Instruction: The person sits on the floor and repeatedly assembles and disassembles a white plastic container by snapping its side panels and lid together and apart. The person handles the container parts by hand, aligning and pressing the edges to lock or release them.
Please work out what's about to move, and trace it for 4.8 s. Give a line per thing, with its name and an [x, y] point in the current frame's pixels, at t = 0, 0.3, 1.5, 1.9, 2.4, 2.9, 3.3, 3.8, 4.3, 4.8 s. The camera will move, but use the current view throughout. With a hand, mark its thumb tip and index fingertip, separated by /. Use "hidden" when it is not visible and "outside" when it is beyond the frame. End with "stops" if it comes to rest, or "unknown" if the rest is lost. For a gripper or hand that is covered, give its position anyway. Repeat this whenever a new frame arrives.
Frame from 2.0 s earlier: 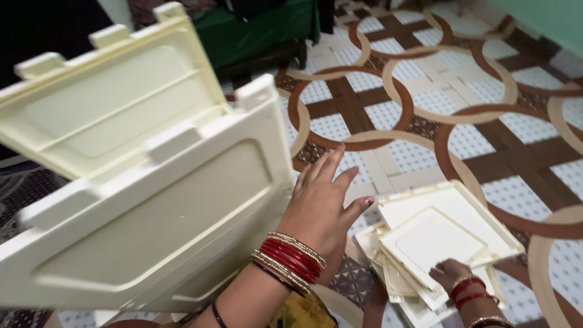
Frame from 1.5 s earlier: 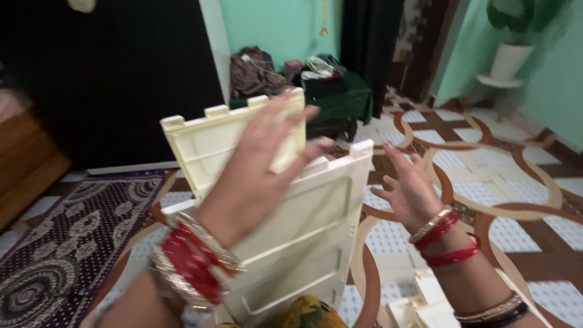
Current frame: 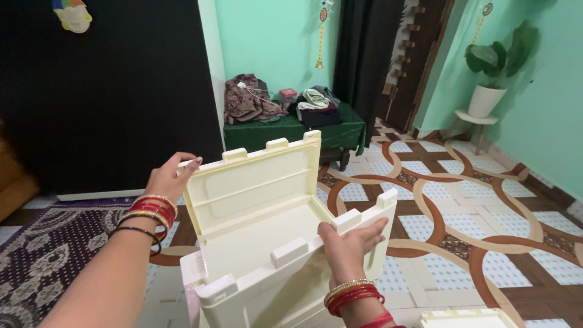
white plastic drawer cabinet body: [264, 255] [273, 252] [295, 262] [293, 265] [298, 258] [297, 260] [298, 262] [292, 260] stops
white plastic side panel with tabs: [296, 278] [315, 275] [380, 237] [364, 230] [362, 217] [363, 214] [366, 215] [367, 212] [357, 207] [360, 206]
white plastic side panel with tabs: [255, 187] [252, 188] [243, 204] [231, 215] [232, 214] [233, 207] [232, 208] [222, 221] stops
left hand: [199, 160]/[195, 163] [196, 166]/[191, 176] [208, 191]/[207, 195] [213, 201]/[206, 212] [228, 210]/[219, 210] [231, 203]/[221, 197] [231, 210]/[219, 197] [336, 281]/[330, 241] [347, 319]/[345, 276] [347, 320]/[345, 277]
right hand: [322, 225]/[386, 221] [332, 217]/[389, 205] [340, 242]/[370, 220] [352, 228]/[353, 201] [369, 217]/[376, 194] [378, 219]/[381, 210] [379, 219]/[382, 211] [373, 227]/[379, 215] [368, 263]/[372, 264] [372, 263]/[374, 263]

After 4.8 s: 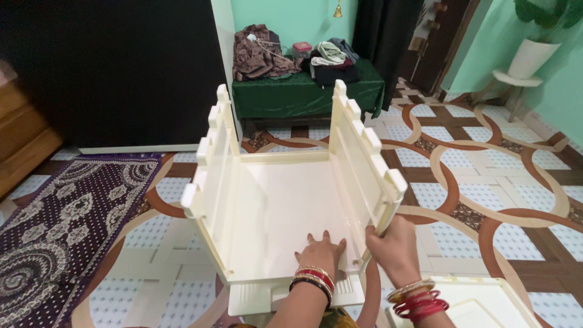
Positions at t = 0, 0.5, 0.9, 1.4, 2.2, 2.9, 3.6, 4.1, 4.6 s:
white plastic drawer cabinet body: [289, 219] [285, 219] [289, 219] [302, 213] [291, 206] [283, 208] stops
white plastic side panel with tabs: [359, 169] [355, 168] [353, 171] [374, 174] [357, 184] [347, 176] [346, 182] stops
left hand: [341, 278]/[344, 238] [336, 279]/[335, 234] [293, 277]/[317, 239] [279, 260]/[318, 242] [341, 240]/[332, 229] [320, 234]/[310, 233] [318, 243]/[314, 247] [317, 244]/[312, 249] [319, 243]/[315, 246]
right hand: [370, 227]/[373, 227] [353, 230]/[360, 226] [349, 230]/[357, 230] [336, 240]/[348, 240] [332, 266]/[338, 246] [325, 258]/[321, 258] [322, 261]/[320, 263] [322, 262]/[319, 264] [325, 264]/[322, 267]

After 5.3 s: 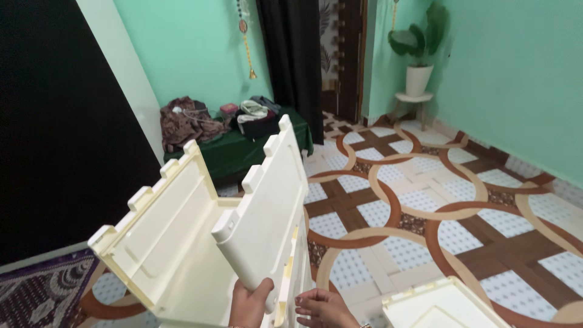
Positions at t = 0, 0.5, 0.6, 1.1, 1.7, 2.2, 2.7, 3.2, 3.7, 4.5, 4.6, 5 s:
white plastic drawer cabinet body: [210, 278] [210, 278] [210, 278] [210, 278] [210, 278] [210, 278] [210, 278] [243, 265] [249, 269] [247, 273] [245, 274] [238, 281]
white plastic side panel with tabs: [271, 210] [292, 193] [320, 191] [395, 235] [456, 305] outside outside stops
white plastic side panel with tabs: [159, 223] [159, 223] [159, 223] [159, 223] [159, 223] [159, 223] [159, 223] [176, 217] [188, 211] [163, 258] [161, 259] [166, 284]
left hand: [269, 280]/[268, 272] [288, 274]/[286, 257] [296, 271]/[297, 246] [342, 246]/[365, 229] [294, 287]/[268, 248] [291, 291]/[262, 263] [274, 267]/[260, 247] [134, 224]/[120, 224] [177, 234]/[170, 238] [215, 299]/[191, 305] [214, 303]/[184, 309] [173, 261]/[168, 209]
right hand: [301, 298]/[300, 299] [335, 249]/[334, 248] [356, 247]/[348, 248] [439, 270]/[414, 262] outside outside [332, 281]/[333, 272] [289, 271]/[317, 239] [314, 269]/[326, 242] [327, 250]/[323, 221] [325, 251]/[322, 222] [291, 278]/[339, 251]

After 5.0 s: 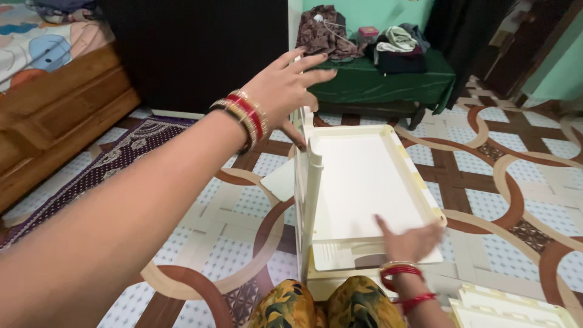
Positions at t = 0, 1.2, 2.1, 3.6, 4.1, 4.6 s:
white plastic drawer cabinet body: [364, 191] [383, 190] [344, 256] [326, 264] [331, 262] [332, 266]
white plastic side panel with tabs: [307, 164] [320, 178] [341, 200] [337, 201] [340, 201] [340, 193]
left hand: [302, 151]/[313, 105] [326, 176]/[313, 136] [439, 194]/[402, 167] [351, 167]/[324, 171] [353, 169]/[324, 170] [354, 158]/[325, 159]
right hand: [374, 219]/[434, 219] [316, 237]/[341, 206] [400, 253]/[396, 223] [401, 243]/[405, 231] [399, 239]/[403, 228] [404, 242]/[411, 232]

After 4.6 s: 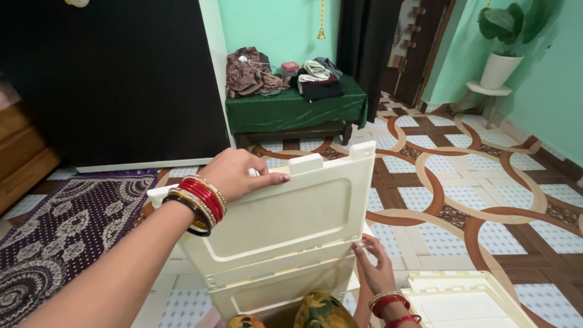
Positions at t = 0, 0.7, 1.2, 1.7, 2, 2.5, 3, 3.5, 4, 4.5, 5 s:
white plastic side panel with tabs: [278, 214] [286, 214] [289, 207] [290, 205] [291, 205] [290, 205] [290, 205] [289, 205] [288, 205] [293, 198] [370, 155]
left hand: [287, 180]/[263, 186] [303, 181]/[282, 177] [155, 191]/[162, 186] [223, 272]/[215, 248] [223, 267]/[215, 248] [223, 267]/[212, 246] [222, 268]/[212, 249] [225, 267]/[212, 251] [223, 268]/[213, 253] [212, 253]/[205, 249] [255, 218]/[246, 198]
right hand: [355, 247]/[360, 236] [361, 214]/[371, 188] [356, 180]/[354, 173] [356, 174]/[355, 169] [356, 171]/[354, 167] [356, 170]/[355, 167] [356, 171]/[354, 168] [356, 171]/[354, 167] [358, 172]/[356, 162] [363, 173]/[359, 165] [457, 168]/[443, 156]

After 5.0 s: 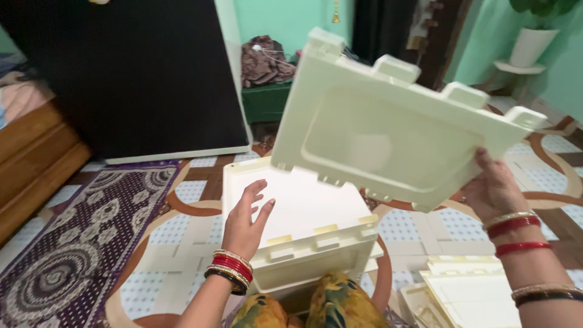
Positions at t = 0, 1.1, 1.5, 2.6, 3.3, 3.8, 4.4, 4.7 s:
white plastic drawer cabinet body: [301, 219] [301, 219] [301, 219] [295, 209] [294, 203] [282, 194] [282, 192] [280, 186]
white plastic side panel with tabs: [387, 137] [534, 308] [494, 293] stops
left hand: [273, 201]/[264, 182] [378, 248]/[381, 229] [381, 244]/[384, 223] [239, 241]/[211, 234] [246, 245]/[236, 232] [226, 216]/[211, 199] [300, 232]/[254, 246] [316, 233]/[259, 251]
right hand: [480, 148]/[465, 136] outside outside [359, 191]/[363, 199] [364, 203]/[361, 214] [341, 222]/[342, 229] [354, 169]/[381, 159] [341, 156]/[355, 145]

